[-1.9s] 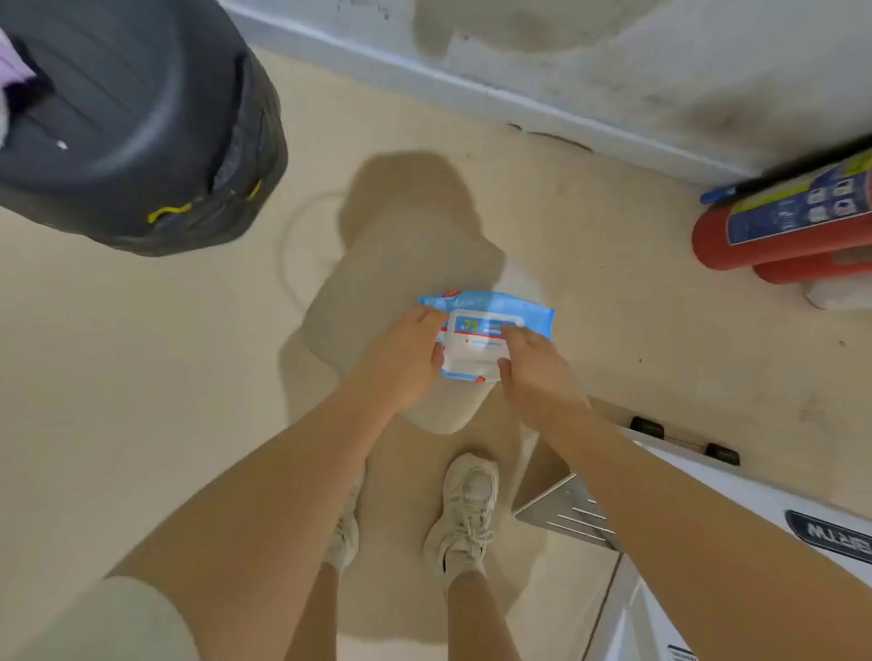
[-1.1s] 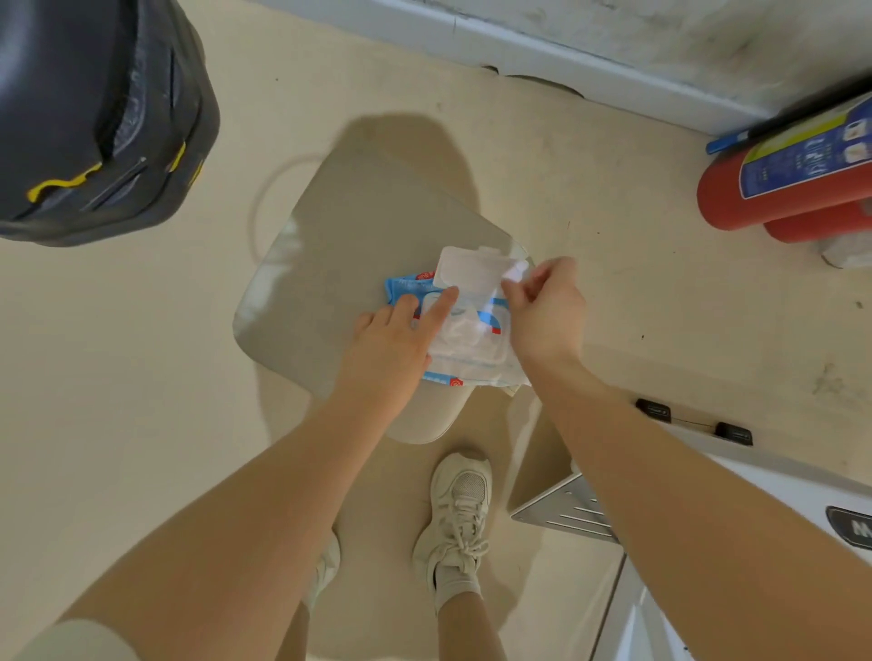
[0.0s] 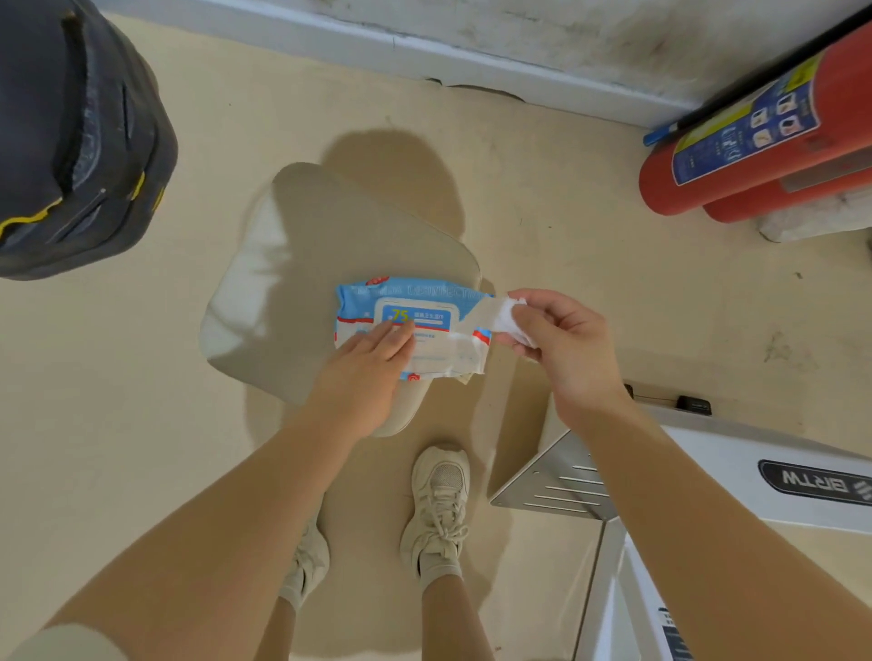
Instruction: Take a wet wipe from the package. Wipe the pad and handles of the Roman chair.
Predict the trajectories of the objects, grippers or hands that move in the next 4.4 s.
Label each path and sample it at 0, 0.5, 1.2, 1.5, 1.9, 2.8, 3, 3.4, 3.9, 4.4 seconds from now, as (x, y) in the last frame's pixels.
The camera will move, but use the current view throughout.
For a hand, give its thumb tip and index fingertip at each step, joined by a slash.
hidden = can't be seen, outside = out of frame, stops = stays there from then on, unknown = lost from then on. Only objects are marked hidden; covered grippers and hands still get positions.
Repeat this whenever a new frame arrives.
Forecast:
white wet wipe: (508, 319) (790, 346) hidden hidden hidden hidden hidden hidden hidden hidden
left hand: (384, 384)/(403, 346) (736, 318)/(694, 286) unknown
right hand: (514, 310)/(507, 299) outside unknown

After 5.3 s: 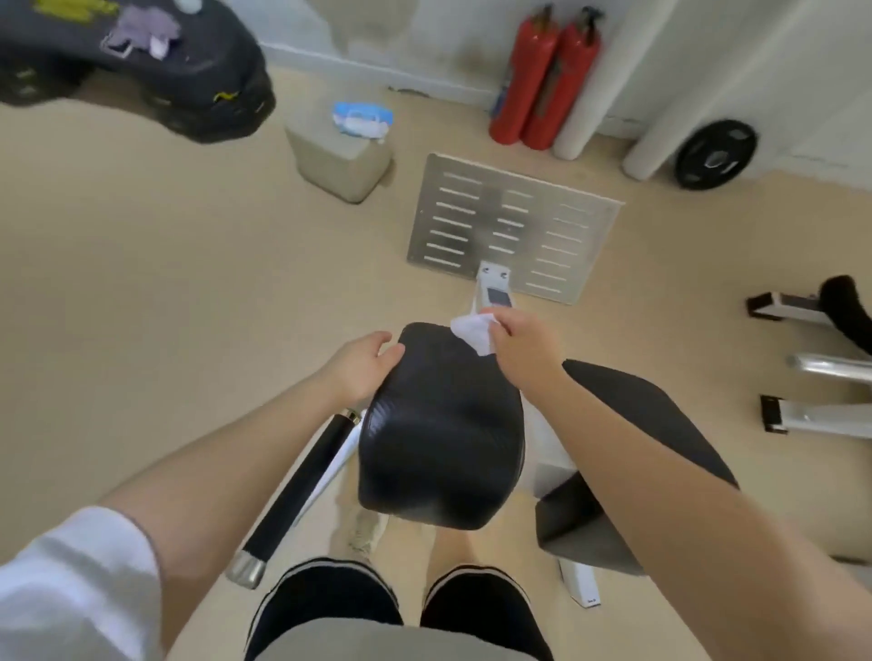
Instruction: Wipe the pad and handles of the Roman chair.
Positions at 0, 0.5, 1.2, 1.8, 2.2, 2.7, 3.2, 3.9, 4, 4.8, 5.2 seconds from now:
white wet wipe: (474, 331) (409, 326) (407, 333) (408, 339) (403, 338) (441, 331) (469, 328) (473, 343) (477, 357) (490, 359) (470, 380)
left hand: (403, 343)/(390, 329) (410, 357)/(416, 351) (410, 356)/(418, 344) (409, 352)/(411, 339) (405, 356)/(409, 346) (410, 356)/(400, 336) (440, 361)/(414, 324) (439, 361)/(415, 322) (439, 361)/(413, 321) (437, 354)/(408, 333) (432, 365)/(415, 364)
right hand: (495, 319)/(483, 312) (415, 320)/(411, 332) (412, 336)/(405, 326) (416, 337)/(401, 338) (410, 327)/(397, 330) (450, 326)/(439, 326) (472, 322)/(467, 327) (477, 339)/(469, 343) (483, 358)/(474, 361) (505, 359)/(491, 360) (485, 379)/(471, 383)

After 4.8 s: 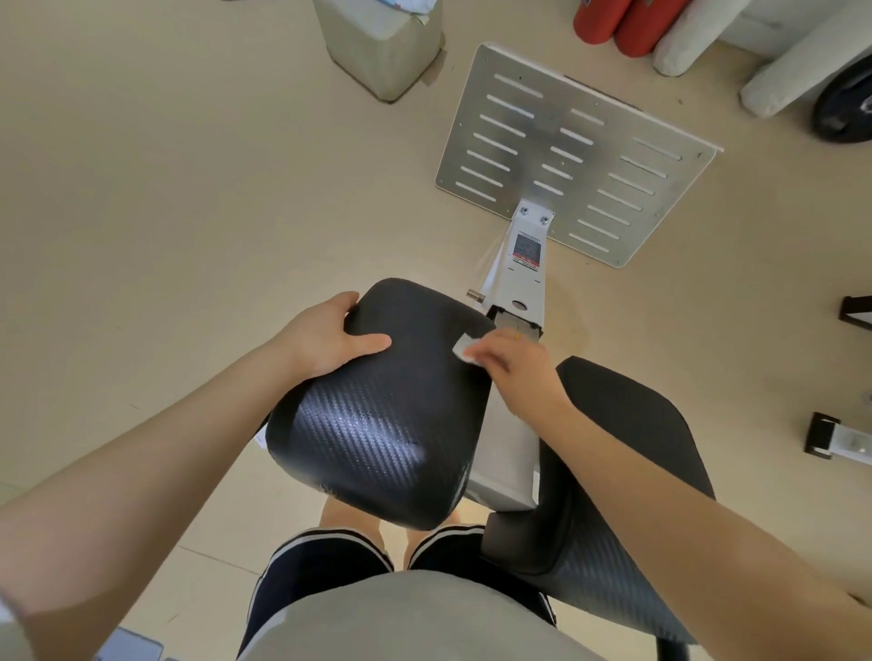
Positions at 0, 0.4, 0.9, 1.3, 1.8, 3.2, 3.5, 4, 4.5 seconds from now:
white wet wipe: (465, 348) (424, 376) (414, 354) (419, 317) (378, 315) (346, 321) (363, 343) (332, 378) (292, 374)
left hand: (391, 334)/(368, 296) (373, 353)/(362, 341) (361, 354)/(353, 333) (336, 346)/(362, 336) (324, 334)/(356, 324) (307, 357)/(339, 338) (318, 381)/(345, 336) (320, 383)/(325, 315) (267, 396)/(301, 386)
right hand: (482, 351)/(466, 348) (442, 379)/(426, 379) (432, 353)/(415, 347) (436, 314)/(422, 311) (390, 312)/(379, 310) (360, 318)/(350, 314) (380, 345)/(364, 340) (346, 378)/(329, 375) (320, 381)/(303, 378)

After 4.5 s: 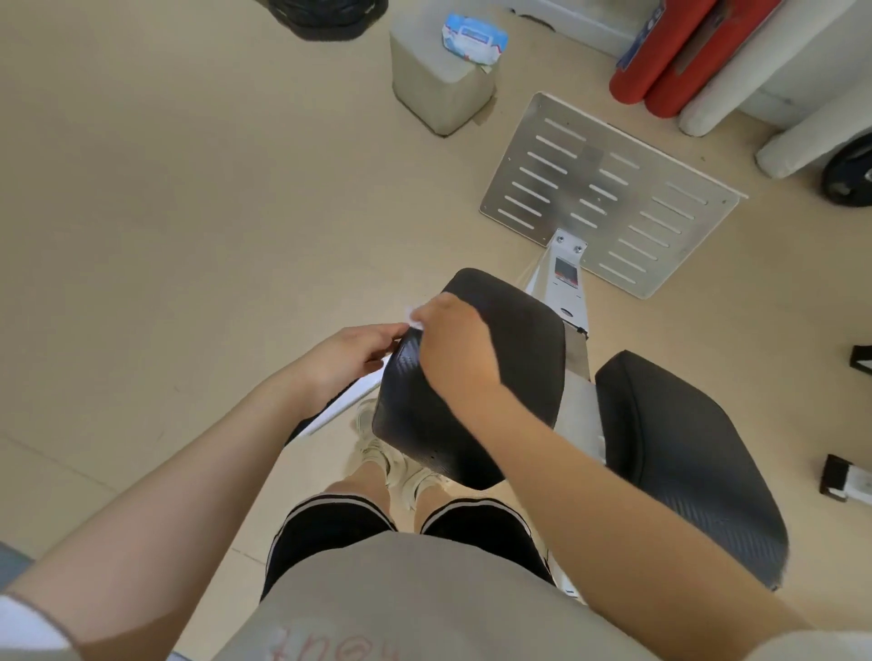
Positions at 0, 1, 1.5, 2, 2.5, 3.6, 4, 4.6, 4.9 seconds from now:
white wet wipe: (414, 320) (515, 356) (531, 387) (505, 385) (477, 405) (395, 377) (438, 388) (378, 425) (434, 416)
left hand: (393, 336)/(423, 330) (387, 339)/(418, 326) (394, 363)/(431, 347) (405, 359)/(415, 334) (386, 367)/(406, 357) (353, 357)/(395, 364) (362, 371)/(401, 367) (363, 416)/(392, 385) (372, 430)/(390, 389)
right hand: (439, 327)/(420, 326) (515, 373)/(525, 349) (526, 415)/(532, 387) (501, 420)/(501, 387) (477, 452)/(479, 398) (373, 400)/(375, 378) (411, 405)/(424, 387) (389, 445)/(383, 425) (434, 443)/(428, 426)

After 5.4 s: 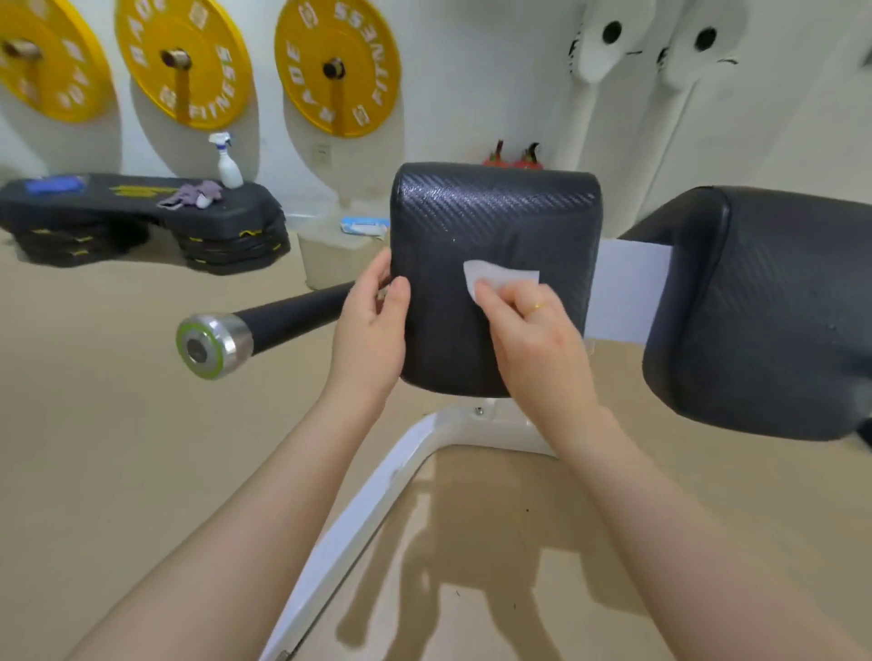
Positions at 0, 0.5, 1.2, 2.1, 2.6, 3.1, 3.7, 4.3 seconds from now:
white wet wipe: (496, 278) (489, 269) (565, 171) (468, 307) (436, 258) (414, 368) (451, 361) (464, 307)
left hand: (406, 281)/(407, 241) (469, 307)/(424, 203) (476, 305)/(425, 203) (386, 328)/(391, 268) (357, 315)/(383, 276) (341, 311)/(379, 287) (421, 387)/(392, 300) (420, 386)/(388, 294)
right hand: (503, 314)/(486, 280) (512, 307)/(493, 288) (589, 199)/(574, 195) (481, 322)/(469, 326) (437, 283)/(437, 280) (433, 387)/(404, 372) (459, 388)/(451, 353) (467, 330)/(455, 313)

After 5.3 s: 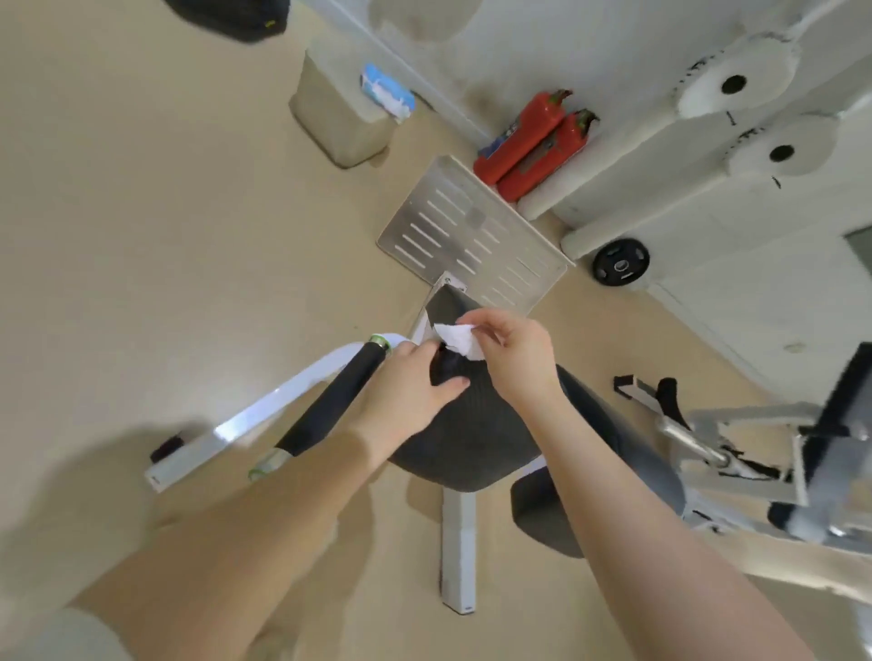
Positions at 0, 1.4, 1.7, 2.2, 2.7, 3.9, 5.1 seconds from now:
white wet wipe: (459, 339) (444, 317) (431, 301) (440, 287) (447, 288) (543, 355) (580, 395)
left hand: (464, 376)/(445, 359) (478, 322)/(462, 329) (471, 293)/(456, 311) (463, 284)/(447, 276) (464, 288)/(468, 285) (546, 325)/(535, 300) (563, 421)/(571, 353)
right hand: (482, 329)/(457, 323) (466, 288)/(440, 307) (455, 278)/(431, 292) (464, 281)/(442, 286) (466, 285)/(445, 287) (551, 352)/(542, 350) (585, 409)/(574, 405)

